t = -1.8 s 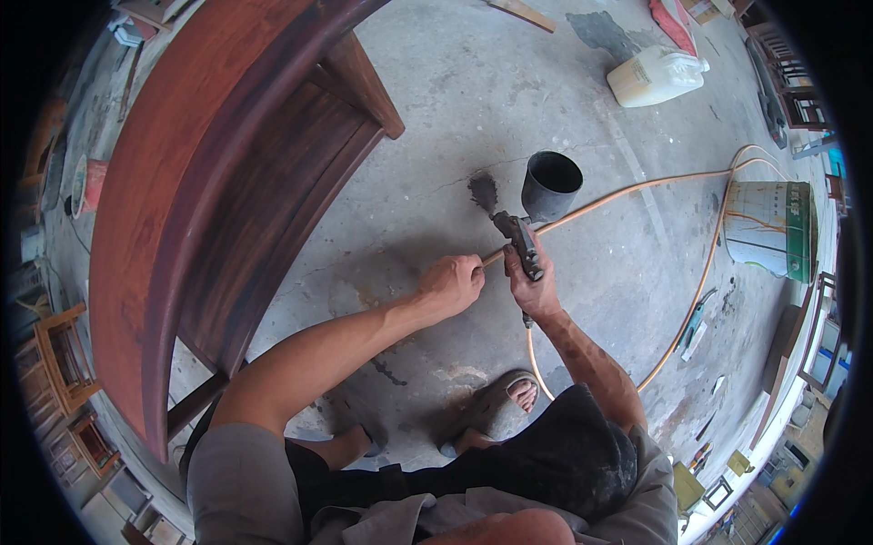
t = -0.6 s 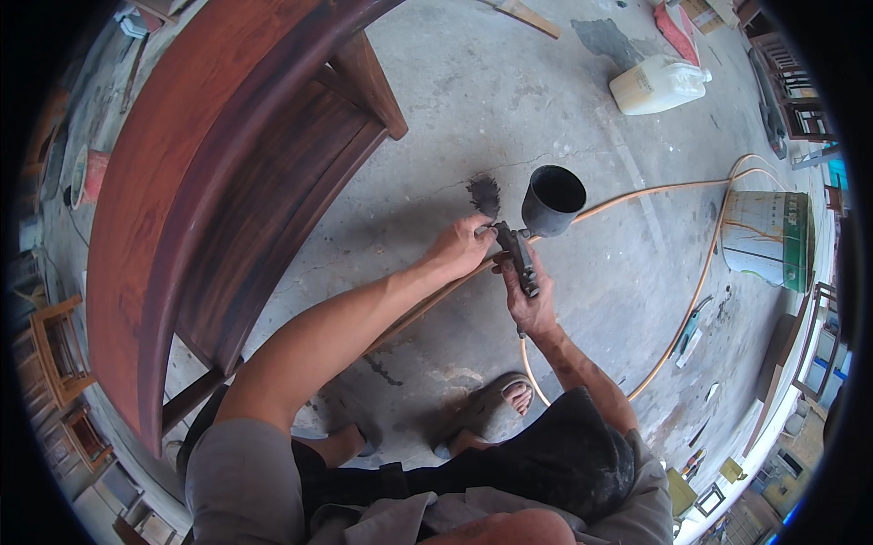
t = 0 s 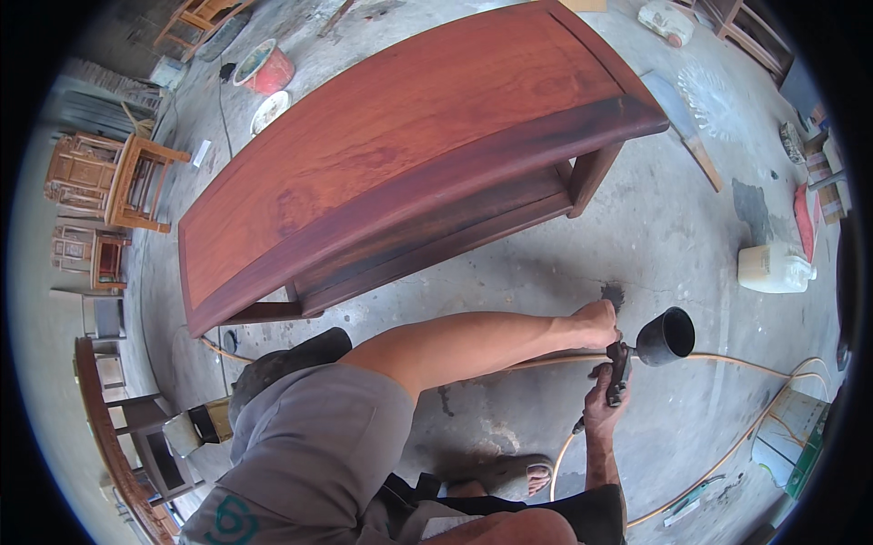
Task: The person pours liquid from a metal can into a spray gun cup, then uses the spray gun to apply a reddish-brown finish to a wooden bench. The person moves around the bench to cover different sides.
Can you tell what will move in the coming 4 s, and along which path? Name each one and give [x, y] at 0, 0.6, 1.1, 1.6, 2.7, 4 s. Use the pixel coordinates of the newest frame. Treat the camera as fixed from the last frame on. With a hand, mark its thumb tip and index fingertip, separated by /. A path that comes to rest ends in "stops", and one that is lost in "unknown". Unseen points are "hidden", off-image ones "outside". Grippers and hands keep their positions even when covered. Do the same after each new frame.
spray gun with black cup: [623, 360] [629, 357] [650, 361] stops
left hand: [618, 337]/[604, 338] [622, 335]/[612, 335] [618, 343]/[616, 315] [583, 401]/[585, 384] [634, 381]/[649, 381] [603, 454]/[625, 453]
right hand: [610, 367]/[619, 350] [609, 367]/[626, 346] [637, 366]/[649, 349] [638, 365]/[645, 353] [620, 376]/[632, 360] [631, 375]/[647, 358]

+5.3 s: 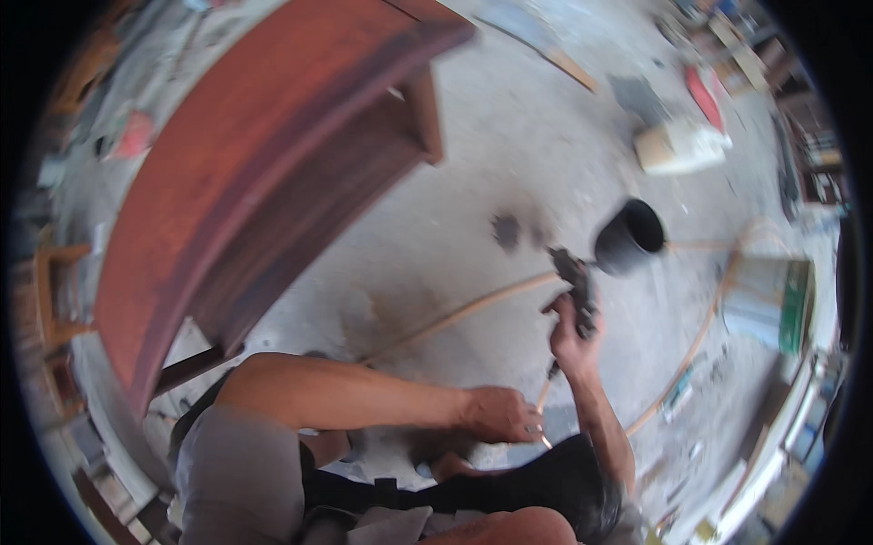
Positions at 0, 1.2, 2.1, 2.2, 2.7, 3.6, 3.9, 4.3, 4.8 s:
spray gun with black cup: [581, 278] [294, 44] outside outside [347, 10] [321, 61] [391, 13] [398, 16] [378, 49]
left hand: [520, 436]/[535, 430] outside outside outside stops
right hand: [562, 295]/[575, 265] [245, 102]/[286, 41] [311, 14]/outside [306, 22]/outside [287, 41]/[336, 27] [258, 99]/[318, 68] [332, 41]/[376, 32] [339, 47]/[391, 31] [307, 81]/[363, 74]

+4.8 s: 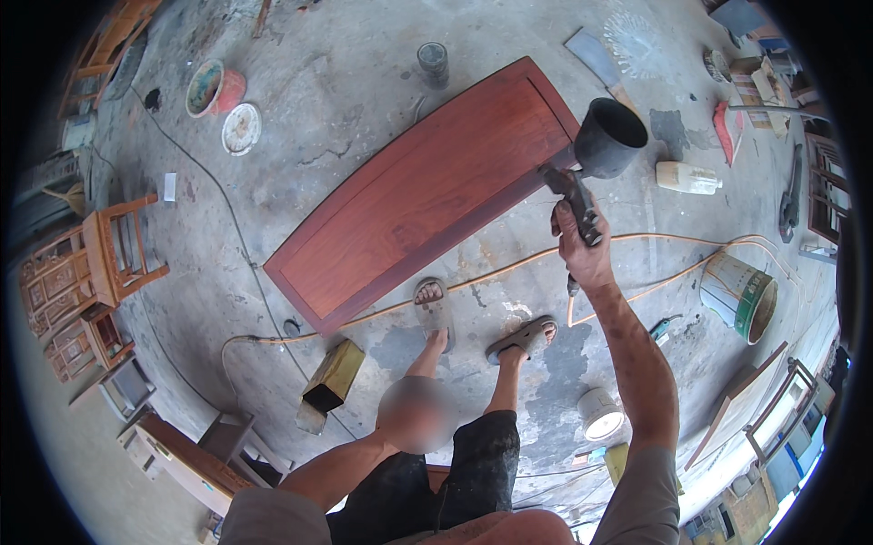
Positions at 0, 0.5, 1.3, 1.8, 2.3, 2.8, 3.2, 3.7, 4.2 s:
spray gun with black cup: [576, 192] [578, 205] [603, 201] [539, 269] [606, 219] [519, 275] [527, 226] [453, 280] [520, 192]
right hand: [559, 206]/[560, 185] [566, 221]/[572, 194] [588, 217]/[596, 191] [530, 288]/[530, 254] [591, 236]/[598, 210] [508, 299]/[515, 264] [514, 248]/[521, 218] [446, 306]/[446, 270] [507, 216]/[511, 194]

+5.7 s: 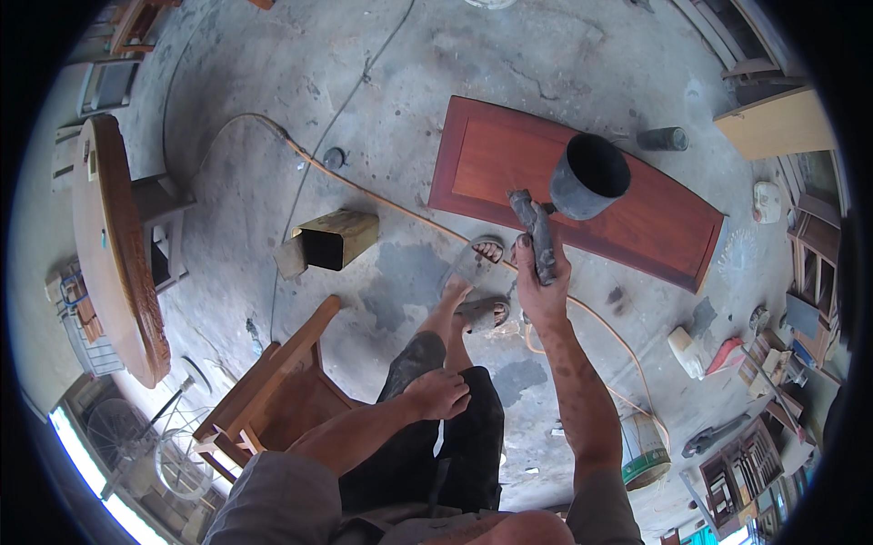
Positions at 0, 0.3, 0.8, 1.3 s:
spray gun with black cup: [537, 221] [524, 259] [525, 247] [581, 258]
right hand: [521, 241]/[533, 210] [513, 279]/[521, 250] [510, 267]/[521, 234] [559, 274]/[578, 250]

